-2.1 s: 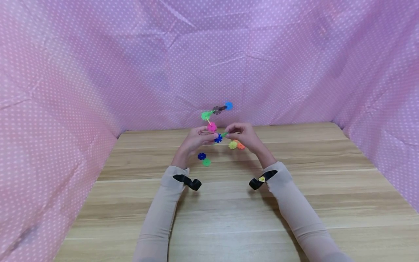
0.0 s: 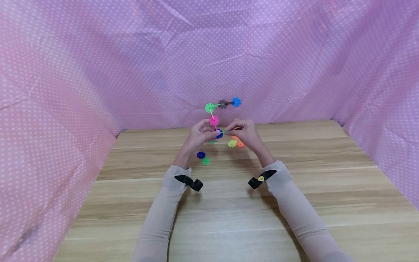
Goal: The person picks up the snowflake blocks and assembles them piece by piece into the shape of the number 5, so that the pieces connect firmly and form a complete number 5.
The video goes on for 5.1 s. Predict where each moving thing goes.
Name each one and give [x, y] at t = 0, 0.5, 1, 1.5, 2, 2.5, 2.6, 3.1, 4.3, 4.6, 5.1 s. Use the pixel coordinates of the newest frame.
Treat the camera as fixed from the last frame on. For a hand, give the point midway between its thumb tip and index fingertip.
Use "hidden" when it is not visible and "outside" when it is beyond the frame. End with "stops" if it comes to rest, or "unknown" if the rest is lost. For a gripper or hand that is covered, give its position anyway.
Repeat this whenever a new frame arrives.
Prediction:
multicolored snowflake block assembly: [215, 121] [216, 121] [210, 120] [207, 118] [207, 118] [207, 117] [207, 117] [208, 119] stops
green snowflake block: [206, 162] [206, 162] [206, 162] [206, 162] [206, 162] [204, 159] [205, 159] [213, 159] [228, 131] stops
left hand: [216, 127] [215, 126] [210, 124] [206, 123] [206, 122] [206, 122] [206, 122] [207, 123] stops
right hand: [224, 132] [225, 133] [224, 134] [212, 155] [205, 159] [202, 160] [203, 160] [212, 157] [230, 130] stops

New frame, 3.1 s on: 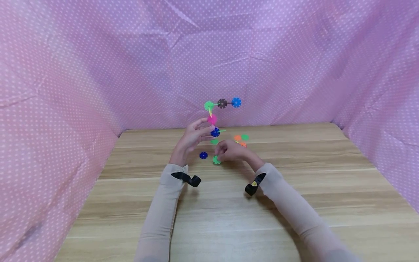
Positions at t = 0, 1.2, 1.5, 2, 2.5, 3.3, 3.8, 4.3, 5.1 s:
green snowflake block: [216, 160] [232, 132] [231, 131] [231, 131] [231, 130] [230, 132] [231, 131] [230, 132] [226, 132]
left hand: [211, 124] [213, 128] [212, 127] [213, 125] [215, 127] [217, 130] [218, 130] [220, 132] [222, 132]
right hand: [216, 158] [233, 131] [232, 131] [231, 129] [232, 129] [231, 131] [232, 131] [232, 131] [228, 130]

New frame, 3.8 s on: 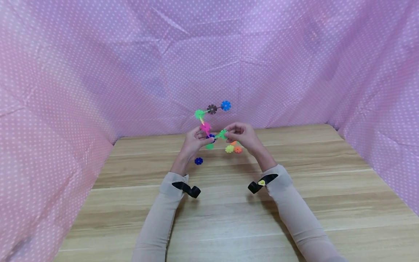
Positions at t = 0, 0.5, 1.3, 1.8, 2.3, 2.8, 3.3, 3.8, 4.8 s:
multicolored snowflake block assembly: [206, 127] [207, 128] [202, 130] [201, 131] [190, 128] [188, 129] [190, 129] stops
green snowflake block: [223, 134] [222, 135] [219, 134] [218, 135] [209, 130] stops
dark blue snowflake block: [198, 161] [198, 161] [198, 161] [198, 161] [198, 161] [198, 161] [198, 161] [205, 164] [221, 132]
right hand: [223, 133] [223, 134] [219, 133] [218, 134] [214, 146] [203, 162] [196, 163] [204, 164] [221, 133]

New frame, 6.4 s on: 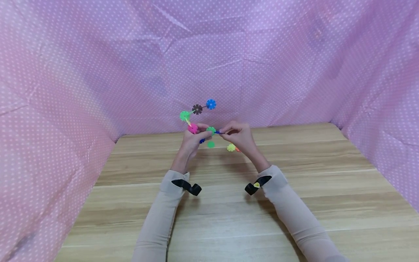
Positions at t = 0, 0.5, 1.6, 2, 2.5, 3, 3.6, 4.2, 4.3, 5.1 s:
orange snowflake block: [237, 150] [237, 150] [237, 150] [237, 150] [237, 150] [237, 150] [237, 150] [238, 148] [239, 149] [230, 135]
right hand: [219, 133] [219, 133] [222, 128] [220, 130] [222, 135] [237, 143] [239, 148] [239, 149] [240, 149] [230, 134]

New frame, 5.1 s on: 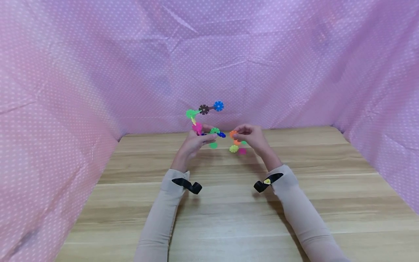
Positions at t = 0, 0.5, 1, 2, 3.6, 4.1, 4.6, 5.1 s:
multicolored snowflake block assembly: [198, 128] [196, 127] [198, 125] [201, 123] [211, 157] [211, 157] [210, 157] [207, 156]
green snowflake block: [215, 131] [213, 129] [216, 127] [216, 126] [222, 148] [220, 148] [218, 148] [216, 148]
dark blue snowflake block: [221, 135] [221, 131] [223, 130] [223, 130] [228, 145] [225, 142] [223, 140] [220, 139]
orange snowflake block: [234, 134] [230, 134] [231, 132] [229, 130] [233, 141] [230, 138] [228, 138] [224, 136]
left hand: [213, 133] [213, 131] [215, 128] [215, 127] [203, 126] [227, 142] [225, 141] [221, 140]
right hand: [233, 134] [228, 134] [230, 133] [228, 131] [231, 141] [227, 139] [236, 140] [244, 149]

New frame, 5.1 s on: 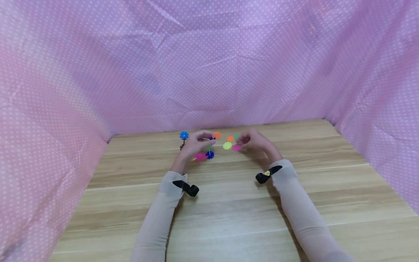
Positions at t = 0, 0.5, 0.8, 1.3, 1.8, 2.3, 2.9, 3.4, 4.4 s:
pink snowflake block: [236, 148] [236, 148] [237, 147] [235, 144] [230, 134] [226, 134] [222, 134] stops
right hand: [237, 147] [235, 149] [236, 149] [234, 143] [228, 133] [224, 134] stops

